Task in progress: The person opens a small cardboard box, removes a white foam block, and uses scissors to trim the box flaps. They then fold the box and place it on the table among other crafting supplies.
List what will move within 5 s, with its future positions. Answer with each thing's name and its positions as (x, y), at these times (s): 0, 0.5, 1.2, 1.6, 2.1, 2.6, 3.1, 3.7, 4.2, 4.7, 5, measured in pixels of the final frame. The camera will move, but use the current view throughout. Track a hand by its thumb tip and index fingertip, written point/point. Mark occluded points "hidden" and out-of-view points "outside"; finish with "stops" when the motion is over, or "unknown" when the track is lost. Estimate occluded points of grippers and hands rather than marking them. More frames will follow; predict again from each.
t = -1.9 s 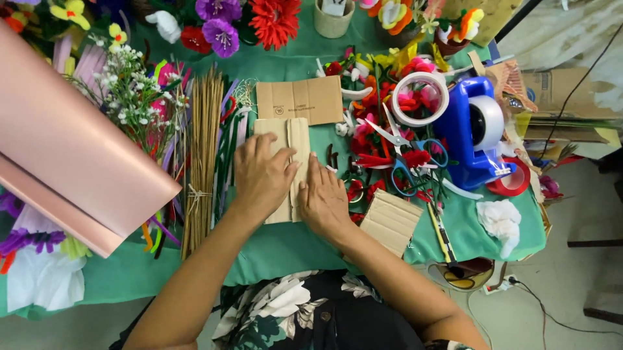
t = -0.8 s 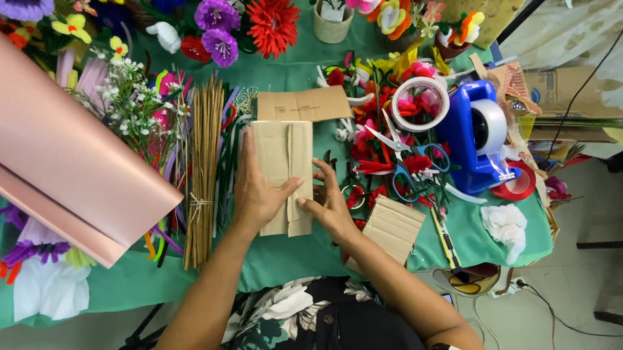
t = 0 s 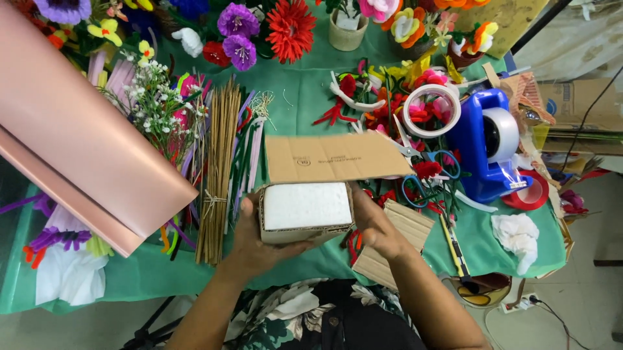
cardboard box with foam block: (306, 212) (290, 221) (310, 227) (312, 221) (318, 215) (325, 220) (305, 227) (304, 241) stops
blue-handled scissors: (419, 163) (419, 163) (423, 162) (446, 154) (419, 248) (382, 223) (359, 209) (348, 201) (347, 200) (349, 195) (347, 194)
left hand: (318, 239)/(239, 186) (285, 233)/(305, 241) (314, 241)/(265, 229) (312, 238)/(260, 223) (315, 234)/(270, 218) (317, 245)/(279, 218) (310, 259)/(254, 176) (313, 252)/(256, 181) stops
right hand: (364, 241)/(331, 174) (432, 190)/(440, 168) (432, 188)/(444, 167) (439, 184)/(476, 153) (452, 273)/(408, 252) (392, 244)/(359, 228) (334, 243)/(340, 182) (333, 220)/(334, 194) (332, 212)/(326, 189) (337, 211)/(334, 201) (336, 212)/(340, 212)

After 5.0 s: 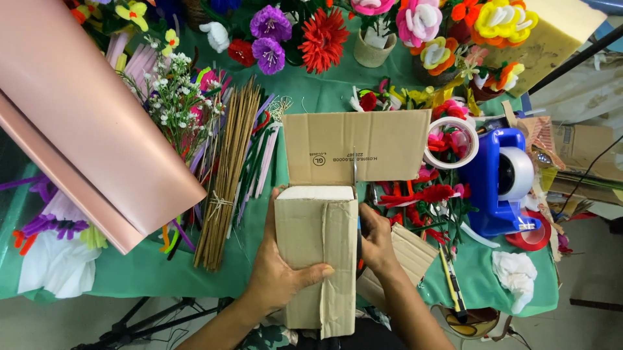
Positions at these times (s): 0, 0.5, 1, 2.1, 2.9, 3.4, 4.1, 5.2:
cardboard box with foam block: (317, 257) (323, 259) (326, 263) (327, 266) (330, 267) (329, 260) (321, 218) (305, 221)
blue-handled scissors: (358, 209) (364, 208) (371, 188) (371, 177) (375, 175) (413, 139) (357, 195) (369, 179)
left hand: (330, 268)/(273, 190) (335, 270)/(282, 189) (338, 276)/(288, 192) (338, 279)/(289, 194) (341, 279)/(293, 195) (337, 285)/(290, 192) (332, 236)/(298, 157) (319, 222)/(337, 162)
right hand: (348, 227)/(349, 226) (358, 216)/(356, 215) (358, 210)/(361, 211) (356, 191)/(352, 167) (365, 193)/(365, 202) (413, 148)/(379, 154) (373, 204)/(353, 178) (364, 187)/(346, 169)

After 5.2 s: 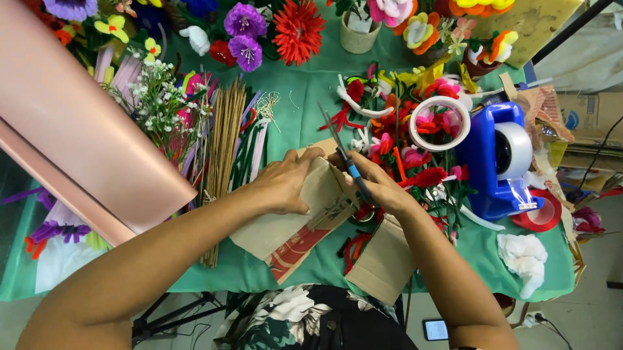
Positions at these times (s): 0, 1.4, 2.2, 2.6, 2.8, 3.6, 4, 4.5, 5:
cardboard box with foam block: (292, 214) (277, 204) (281, 213) (280, 212) (282, 213) (284, 216) (285, 226) (284, 225) (291, 224)
blue-handled scissors: (350, 167) (401, 170) (369, 180) (378, 185) (381, 180) (383, 181) (375, 184) stops
left hand: (306, 214)/(321, 153) (292, 183)/(287, 128) (299, 204)/(302, 145) (296, 202)/(301, 140) (298, 203)/(306, 139) (303, 208)/(311, 140) (306, 215)/(318, 147) (307, 212)/(319, 146) (316, 216)/(329, 153)
right hand: (344, 176)/(328, 159) (404, 200)/(413, 180) (390, 209)/(399, 183) (391, 209)/(405, 197) (398, 208)/(411, 199) (394, 204)/(409, 199) (381, 210)/(396, 199) (375, 205)/(396, 204) (378, 203)/(398, 204)

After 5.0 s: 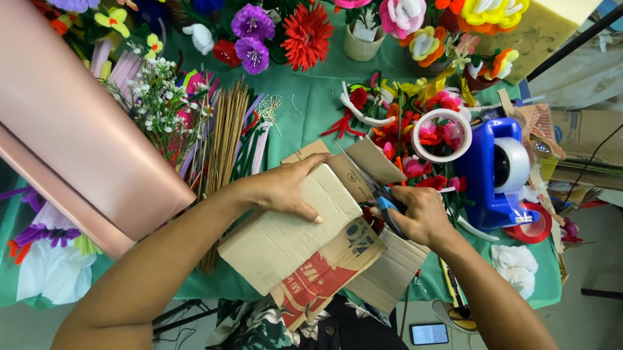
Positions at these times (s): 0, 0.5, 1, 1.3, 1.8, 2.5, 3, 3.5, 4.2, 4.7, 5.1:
cardboard box with foam block: (294, 231) (277, 212) (260, 205) (280, 201) (274, 201) (283, 195) (296, 200) (293, 202) (299, 200) (297, 192) (299, 193)
blue-handled scissors: (380, 194) (371, 141) (319, 125) (310, 139) stops
left hand: (321, 224)/(334, 160) (288, 207)/(286, 134) (265, 194)/(225, 123) (278, 193)/(237, 122) (282, 179)/(238, 126) (282, 172)/(239, 130) (279, 169)/(251, 143) (273, 169)/(260, 149) (282, 157)/(269, 134) (304, 208)/(253, 141) (322, 222)/(247, 160)
right hand: (380, 212)/(399, 213) (374, 171)/(386, 163) (342, 147)/(343, 141) (332, 189)/(323, 170) (313, 201)/(310, 153) (303, 196)/(312, 148) (352, 178)/(325, 179) (359, 189)/(332, 190) (318, 213)/(327, 165) (313, 225)/(340, 176) (326, 240)/(339, 192)

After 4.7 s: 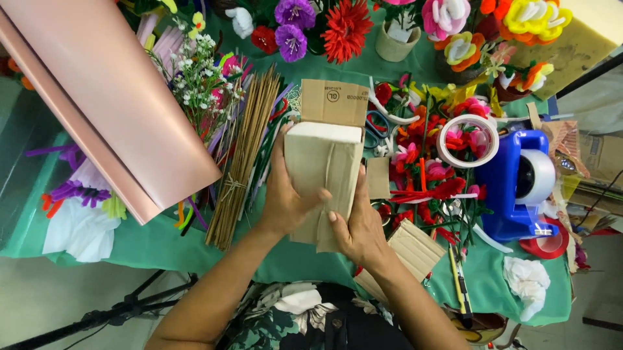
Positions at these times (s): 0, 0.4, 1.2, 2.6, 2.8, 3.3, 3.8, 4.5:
cardboard box with foam block: (323, 180) (323, 182) (340, 192) (388, 221) (405, 214) (420, 231) (368, 182) (312, 199)
square cardboard offcut: hidden hidden (335, 157) (335, 157) (335, 157) (341, 158) (296, 106) (408, 153)
left hand: (333, 194)/(287, 125) (344, 212)/(279, 143) (344, 227)/(298, 166) (332, 110)/(344, 95) (344, 112)/(344, 102) (335, 189)/(331, 145) (314, 137)/(289, 102) (358, 169)/(333, 105)
right hand: (334, 215)/(365, 169) (342, 233)/(360, 187) (349, 231)/(340, 177) (431, 202)/(423, 162) (462, 199)/(455, 150) (479, 212)/(471, 172) (405, 153)/(403, 123) (332, 160)/(329, 136)

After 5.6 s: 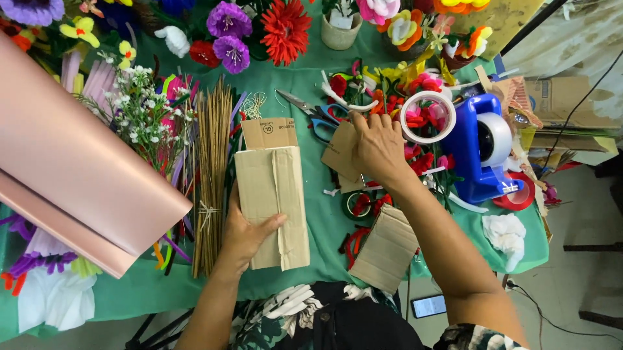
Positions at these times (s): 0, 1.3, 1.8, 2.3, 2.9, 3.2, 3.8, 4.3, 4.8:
cardboard box with foam block: (273, 206) (269, 205) (272, 206) (272, 205) (273, 205) (273, 206) (273, 206) (286, 204) (288, 204)
large ribbed cardboard piece: (385, 249) (385, 249) (392, 248) (397, 250) (570, 100) (538, 93) (527, 97) (507, 96) (511, 100)
square cardboard offcut: (344, 152) (386, 163) (410, 245) (423, 252) (582, 134) (540, 126) (527, 114) hidden hidden
narrow cardboard offcut: (350, 181) (391, 127) hidden hidden outside (597, 124) hidden hidden hidden
left hand: (289, 222)/(243, 181) (287, 218)/(243, 177) (286, 220)/(247, 178) (284, 218)/(248, 177) (284, 217)/(250, 178) (285, 218)/(251, 178) (285, 217)/(249, 177) (298, 214)/(253, 172) (300, 211)/(253, 171)
right hand: (360, 147)/(355, 116) (400, 169)/(405, 148) (416, 243)/(412, 235) (439, 245)/(431, 234) (589, 150)/(612, 140) (535, 138)/(562, 126) (526, 142)/(531, 132) (505, 147)/(513, 147) (510, 183)/(539, 164)

